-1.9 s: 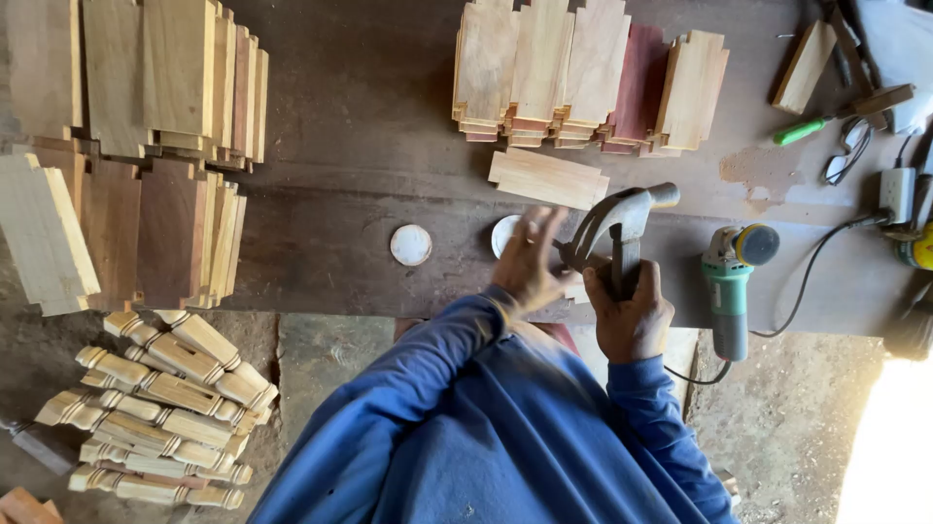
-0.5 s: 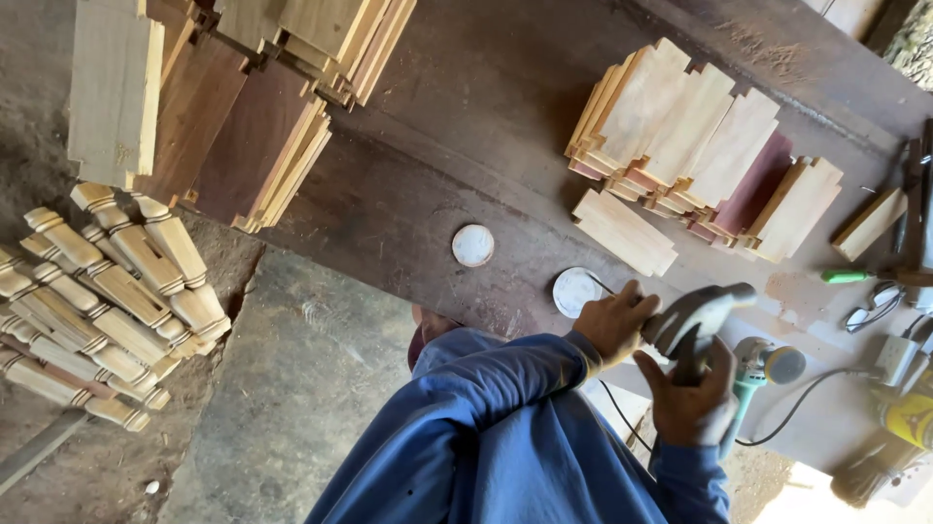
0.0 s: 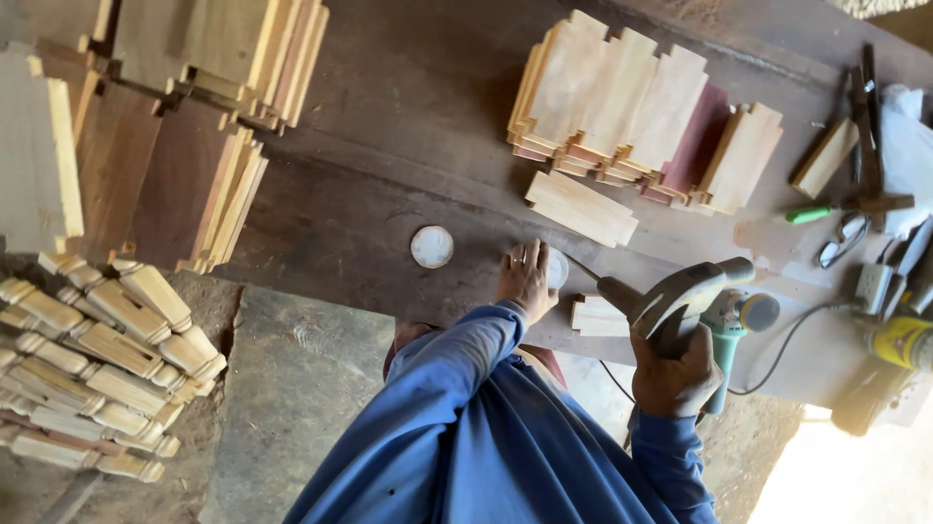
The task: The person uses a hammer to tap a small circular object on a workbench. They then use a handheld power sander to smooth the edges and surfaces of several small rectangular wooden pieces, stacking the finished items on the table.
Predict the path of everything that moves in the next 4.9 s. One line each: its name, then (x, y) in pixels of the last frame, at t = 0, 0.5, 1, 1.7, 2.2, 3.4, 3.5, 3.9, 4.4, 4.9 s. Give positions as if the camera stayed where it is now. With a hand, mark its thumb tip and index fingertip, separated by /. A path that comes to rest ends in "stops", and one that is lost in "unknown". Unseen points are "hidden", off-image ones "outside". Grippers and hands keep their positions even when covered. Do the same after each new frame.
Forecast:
claw hammer: (682, 311) (718, 354) (693, 386) (687, 363) (673, 313) (672, 339) (674, 345) (685, 365) (678, 358) (678, 362)
wooden-handled chisel: (609, 287) (641, 306) (639, 339) (629, 324) (601, 303) (604, 318) (608, 320) (619, 329) stops
round white container: (548, 268) (558, 264) (557, 284) (556, 284) (557, 289) (541, 289) stops
left hand: (554, 290)/(542, 241) (556, 294)/(561, 236) (540, 304)/(550, 273) (543, 301)/(551, 269) (617, 317)/(627, 296) (541, 299)/(521, 271) (542, 304)/(514, 265) (530, 284)/(518, 280) stops
right hand: (633, 324)/(667, 338) (660, 342)/(681, 356) (650, 368)/(669, 376) (648, 357)/(669, 369) (629, 332)/(662, 342) (632, 354)/(663, 356) (634, 358)/(662, 361) (649, 368)/(669, 380) (639, 367)/(661, 374) (639, 369)/(663, 375)

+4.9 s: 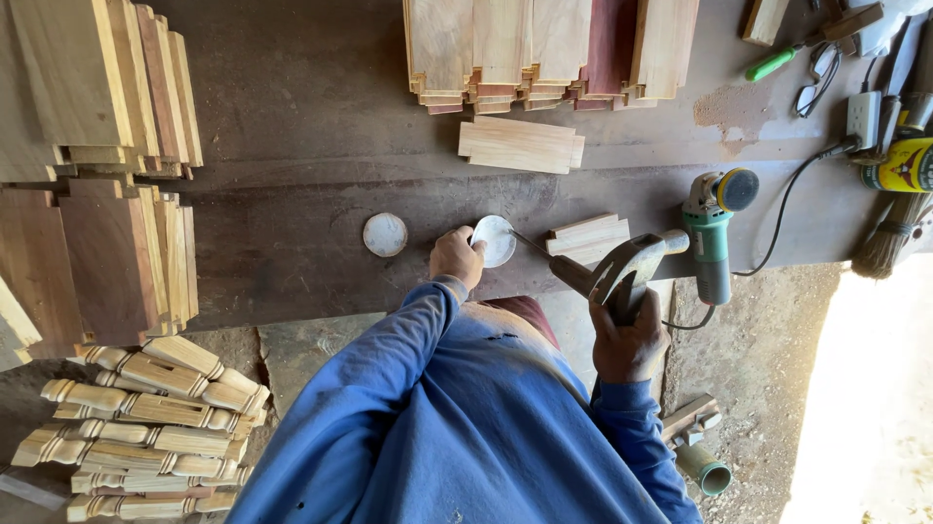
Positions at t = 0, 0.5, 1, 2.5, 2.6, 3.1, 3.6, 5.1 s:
claw hammer: (631, 278) (620, 264) (674, 314) (611, 276) (610, 275) (603, 272) (698, 322) (602, 267)
wooden-handled chisel: (564, 268) (554, 262) (550, 262) (544, 266) (544, 264) (542, 266) (548, 259) (538, 261)
round white container: (493, 240) (490, 238) (480, 251) (488, 243) (487, 243) (483, 241) (476, 254) (483, 244)
left hand: (483, 242)/(471, 234) (507, 257)/(485, 220) (583, 272)/(571, 253) (483, 231)/(474, 219) (484, 232)/(475, 219) (511, 251)/(493, 210) (581, 269)/(575, 250) (478, 235)/(469, 224)
right hand: (595, 296)/(620, 296) (581, 287)/(608, 289) (630, 310)/(637, 309) (579, 294)/(608, 285) (583, 293)/(606, 285) (581, 286)/(603, 284) (655, 297)/(654, 309) (575, 286)/(603, 274)

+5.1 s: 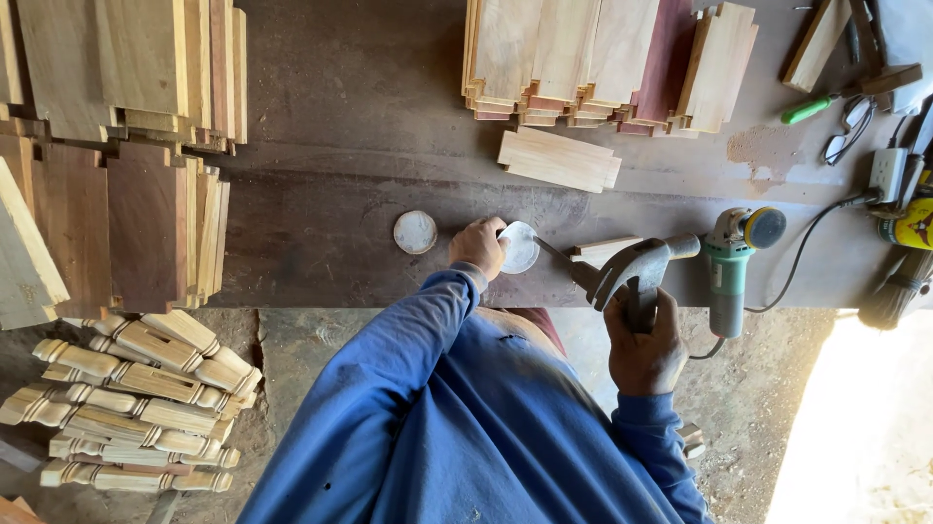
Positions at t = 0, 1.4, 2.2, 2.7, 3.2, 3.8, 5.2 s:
claw hammer: (643, 284) (632, 258) (618, 266) (633, 277) (615, 273) (628, 290) (645, 279)
wooden-handled chisel: (579, 271) (564, 257) (560, 262) (571, 271) (567, 268) (563, 266) (578, 272)
left hand: (508, 238)/(500, 226) (607, 280)/(611, 247) (506, 254)/(479, 220) (501, 242)/(499, 231) (578, 283)/(578, 229) (612, 284)/(608, 266) (504, 240)/(503, 230)
right hand: (615, 299)/(642, 290) (599, 290)/(640, 266) (593, 289)/(633, 272) (603, 299)/(640, 283) (590, 298)/(625, 281) (613, 311)/(633, 321) (613, 299)/(641, 287)

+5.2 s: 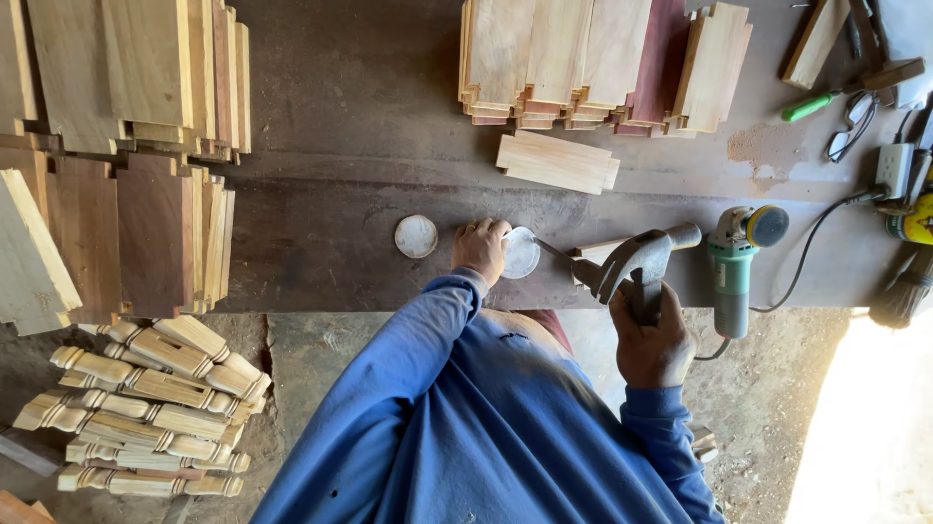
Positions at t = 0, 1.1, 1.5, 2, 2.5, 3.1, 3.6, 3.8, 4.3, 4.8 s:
claw hammer: (647, 274) (642, 268) (609, 244) (651, 291) (617, 269) (626, 266) (622, 261) (621, 259) (618, 259) (582, 249)
wooden-handled chisel: (580, 268) (576, 266) (555, 249) (576, 260) (556, 266) (566, 264) (563, 263) (563, 262) (562, 261) hidden
left hand: (508, 240)/(507, 230) (510, 239)/(508, 229) (593, 276)/(588, 236) (611, 273)/(610, 255) (540, 265)/(523, 229) (514, 257)/(512, 228) (515, 257)/(512, 228) (514, 258)/(511, 227) (515, 256)/(512, 227) (547, 274)/(542, 221)
right hand: (616, 294)/(644, 282) (611, 288)/(639, 275) (578, 270)/(607, 252) (641, 305)/(647, 316) (592, 296)/(626, 286) (597, 294)/(626, 281) (594, 290)/(624, 275) (595, 288)/(624, 273) (593, 290)/(623, 274) (570, 278)/(596, 256)

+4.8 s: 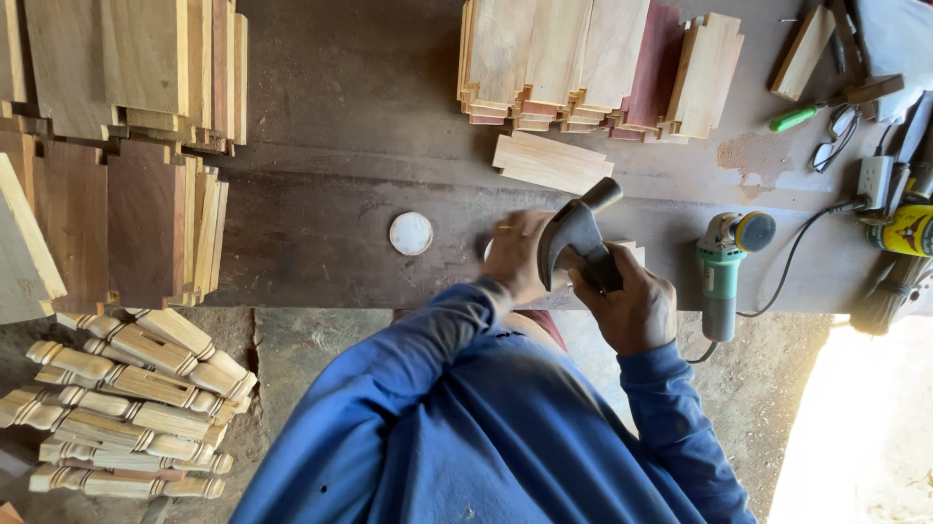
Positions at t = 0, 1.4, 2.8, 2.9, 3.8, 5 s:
claw hammer: (586, 243) (635, 262) (579, 227) (610, 235) (617, 264) (609, 257)
left hand: (547, 269)/(544, 215) (505, 255)/(501, 228) (586, 258)/(587, 231) (591, 262)/(593, 224) (487, 246)/(483, 242) (582, 273)/(575, 221)
right hand: (573, 272)/(599, 249) (605, 290)/(638, 273) (562, 260)/(591, 230) (601, 261)/(632, 238) (591, 292)/(617, 277) (581, 278)/(607, 272)

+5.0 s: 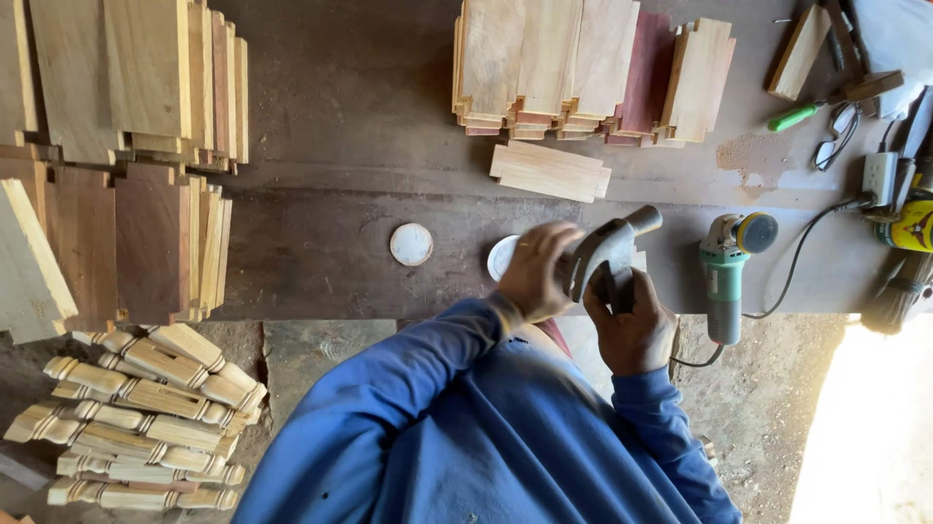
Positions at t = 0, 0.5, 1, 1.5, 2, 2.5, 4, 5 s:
claw hammer: (615, 265) (649, 304) (616, 263) (646, 268) (630, 263) (630, 265) (628, 268) (654, 320)
round white container: (509, 259) (509, 259) (509, 259) (510, 258) (510, 257) (512, 256) (511, 264) (468, 252)
left hand: (590, 281)/(581, 230) (587, 275)/(588, 259) (545, 293)/(538, 250) (507, 283)/(515, 266) (506, 282)/(516, 263) (507, 282)/(516, 264) (602, 271)/(598, 258) (446, 239)/(448, 227)
right hand: (588, 286)/(614, 280) (634, 320)/(643, 305) (593, 285)/(620, 282) (609, 289)/(643, 289) (599, 291)/(630, 286) (598, 287)/(628, 283) (603, 297)/(647, 277) (625, 314)/(632, 317)

